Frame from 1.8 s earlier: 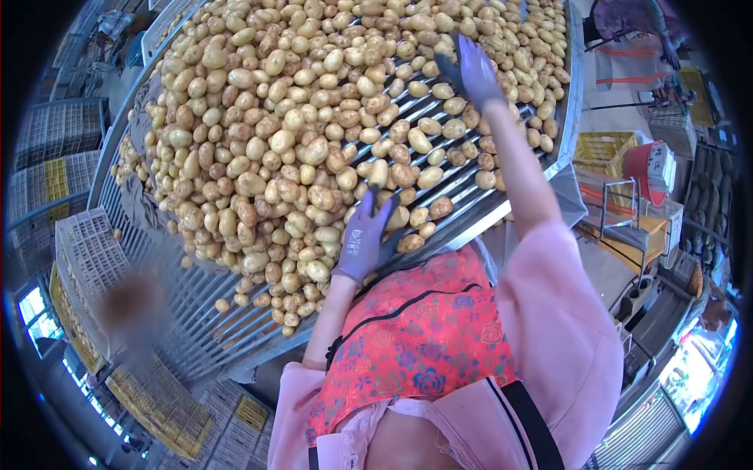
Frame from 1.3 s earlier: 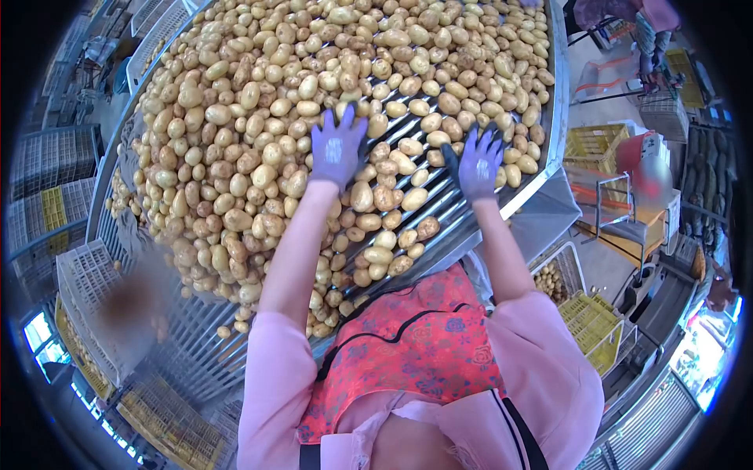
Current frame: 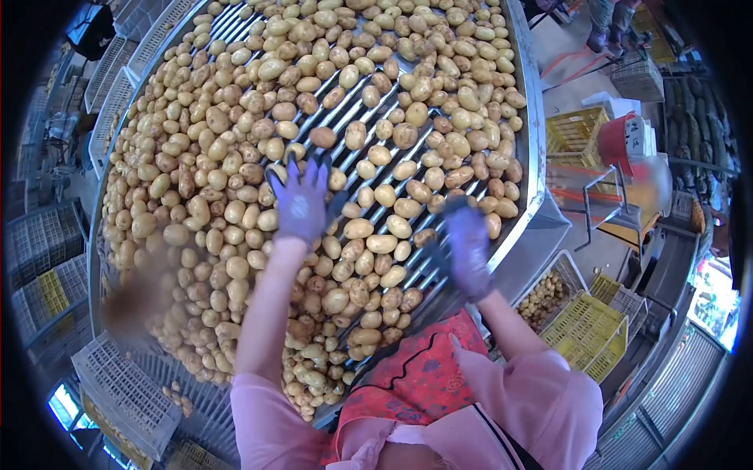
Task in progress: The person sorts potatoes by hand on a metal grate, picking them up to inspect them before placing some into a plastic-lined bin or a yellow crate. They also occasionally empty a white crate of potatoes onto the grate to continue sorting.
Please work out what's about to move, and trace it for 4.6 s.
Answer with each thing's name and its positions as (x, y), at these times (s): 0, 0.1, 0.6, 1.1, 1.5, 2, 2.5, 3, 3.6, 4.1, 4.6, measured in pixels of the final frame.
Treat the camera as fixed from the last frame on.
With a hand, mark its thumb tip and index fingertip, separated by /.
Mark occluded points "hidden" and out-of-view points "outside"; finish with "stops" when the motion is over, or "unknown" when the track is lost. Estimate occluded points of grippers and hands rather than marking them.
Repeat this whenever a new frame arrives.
small yellow potato: hidden hidden hidden (414, 25) (553, 252) hidden hidden hidden hidden hidden hidden
handful of small potatoes: hidden hidden hidden hidden hidden hidden hidden hidden (391, 257) (459, 270) (512, 279)
left hand: (334, 189)/(318, 162) (359, 208)/(344, 180) (367, 106)/(361, 78) (275, 132)/(275, 111) (327, 191)/(311, 160) (388, 340)/(388, 313) (426, 282)/(434, 256) (386, 329)/(388, 304) (390, 325)/(401, 305) (358, 370)/(343, 353) (390, 336)/(390, 317)
right hand: (436, 241)/(447, 211) (474, 205)/(499, 183) (393, 91)/(415, 64) (412, 32)/(417, 16) (542, 253)/(552, 236) (442, 207)/(452, 180) (395, 154)/(389, 147) (431, 180)/(427, 170) (391, 275)/(380, 245) (465, 175)/(465, 166) (506, 283)/(505, 257)

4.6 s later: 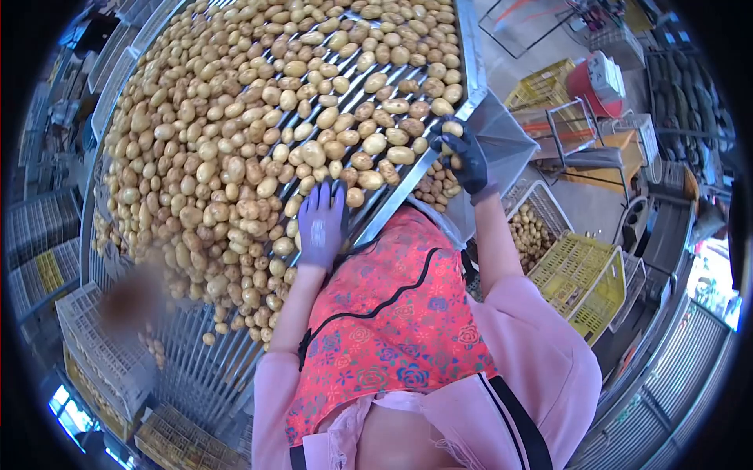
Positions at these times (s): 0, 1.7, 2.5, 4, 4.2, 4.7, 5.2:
large yellow potato: hidden hidden hidden (194, 211) (225, 211) (213, 202) (199, 192)
pair of small yellow potatoes: hidden hidden hidden hidden (170, 60) (178, 64) (368, 108)
left hand: (339, 213)/(337, 189) (327, 234)/(334, 210) (159, 159)/(143, 149) (197, 197)/(194, 198) (229, 201)/(222, 199) (221, 193)/(235, 185) (208, 195)/(196, 177)
right hand: (444, 136)/(441, 118) (498, 129)/(498, 115) (221, 46)/(215, 34) (176, 79)/(161, 77) (170, 70)/(163, 64) (178, 72)/(173, 66) (360, 122)/(355, 96)

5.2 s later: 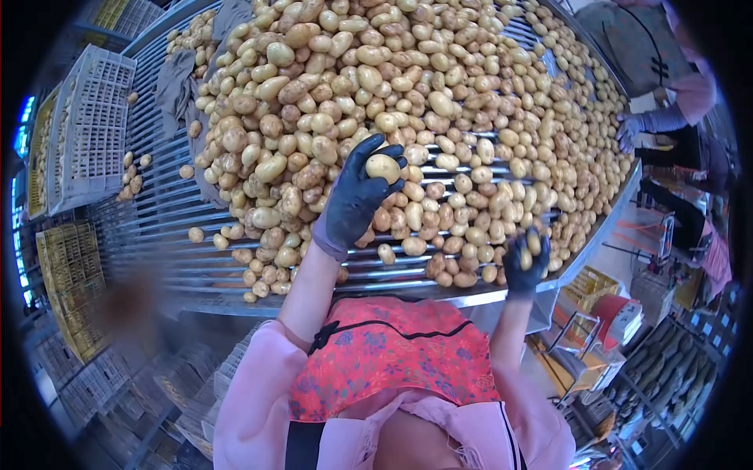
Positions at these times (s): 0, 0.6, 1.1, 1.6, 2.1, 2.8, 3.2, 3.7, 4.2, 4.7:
handful of small potatoes: hidden hidden hidden hidden hidden (368, 208) (369, 219) (371, 233) (360, 244) (405, 271)
left hand: (393, 185)/(393, 150) (417, 268)/(419, 262) (456, 199)/(460, 172) (398, 286)/(406, 257) (445, 255)/(451, 247) (382, 202)/(381, 197) (431, 225)/(439, 203) (400, 236)/(395, 211) (387, 254)/(372, 225) (426, 288)/(429, 263)
right hand: (516, 249)/(530, 229) (502, 267)/(523, 257) (539, 163)/(548, 149) (464, 164)/(465, 153) (555, 229)/(550, 222) (485, 194)/(490, 186) (455, 196)/(457, 191) (393, 202)/(387, 177) (412, 142)/(403, 135) (469, 295)/(479, 273)

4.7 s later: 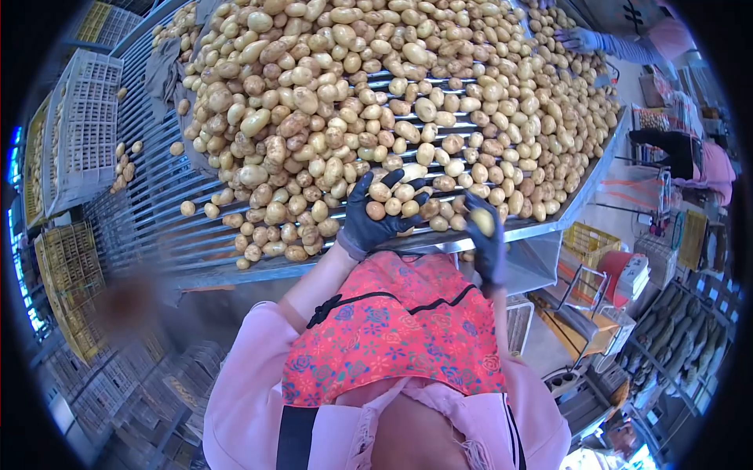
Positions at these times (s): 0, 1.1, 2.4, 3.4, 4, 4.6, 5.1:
handful of small potatoes: (392, 200) (372, 154) (404, 191) (407, 174) (474, 186) (568, 272) (592, 300)
left hand: (416, 216)/(415, 190) (379, 171)/(381, 148) (416, 204)/(421, 179) (422, 195)/(414, 146) (476, 200)/(475, 167) (499, 252)/(524, 222) (453, 235)/(468, 206)
right hand: (464, 228)/(472, 205) (410, 133)/(410, 125) (418, 198)/(417, 180) (470, 145)/(478, 132) (497, 177)/(483, 160) (516, 222)/(507, 203) (595, 313)/(595, 301)

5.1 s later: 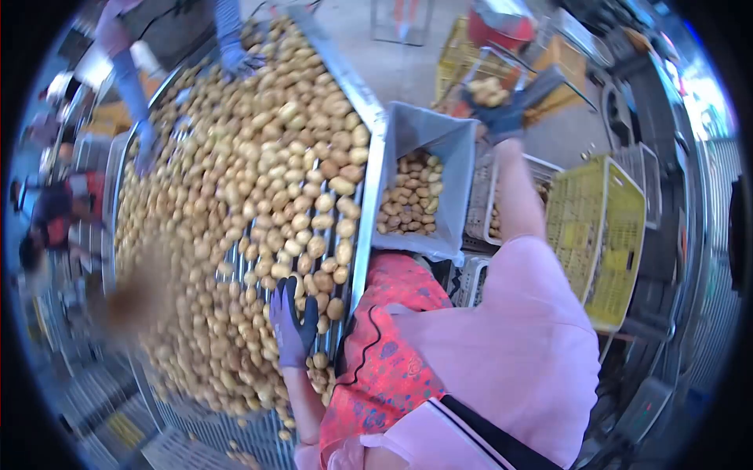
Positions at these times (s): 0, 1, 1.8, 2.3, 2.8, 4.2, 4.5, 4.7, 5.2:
small yellow potato: hidden hidden hidden hidden hidden (195, 266) (330, 206) (495, 199) hidden
left hand: (314, 302)/(294, 280) (207, 171)/(191, 158) (212, 244)/(199, 243) (298, 247)/(278, 235) (221, 280)/(209, 274) (236, 299)/(232, 298) (229, 283)/(224, 280) (229, 278)/(222, 274) (307, 314)/(295, 297)
right hand: (504, 92)/(492, 86) (237, 121)/(235, 100) (212, 223)/(199, 211) (192, 221)/(182, 212) (196, 220)/(187, 220) (199, 269)/(196, 261) (324, 196)/(317, 201) (466, 179)/(466, 173) (277, 259)/(272, 246)

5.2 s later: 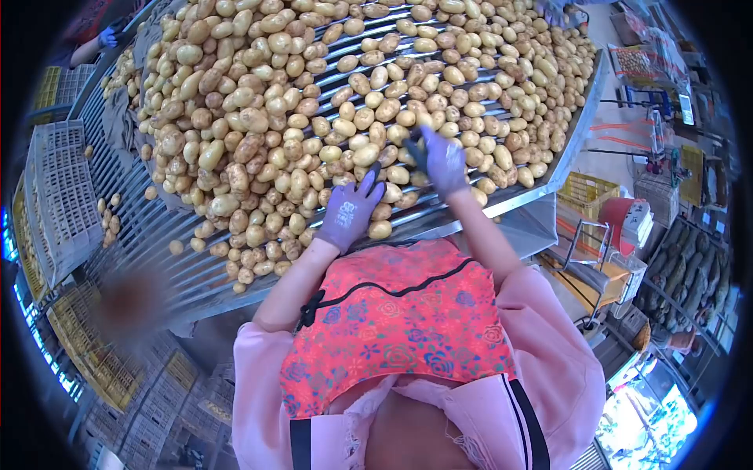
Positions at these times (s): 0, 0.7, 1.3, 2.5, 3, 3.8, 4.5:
handful of brownish potatoes: hidden (254, 231) (321, 219) (545, 249) hidden hidden hidden
left hand: (367, 203)/(380, 181) (242, 233)/(238, 213) (310, 200)/(326, 206) (308, 251)/(273, 227) (387, 219)/(354, 171) (269, 149)/(245, 123) (177, 117)/(154, 114)
right hand: (414, 144)/(423, 131) (452, 101)/(458, 101) (378, 146)/(380, 140) (537, 255)/(549, 247) (469, 182)/(489, 164) outside (380, 58)/(376, 46)

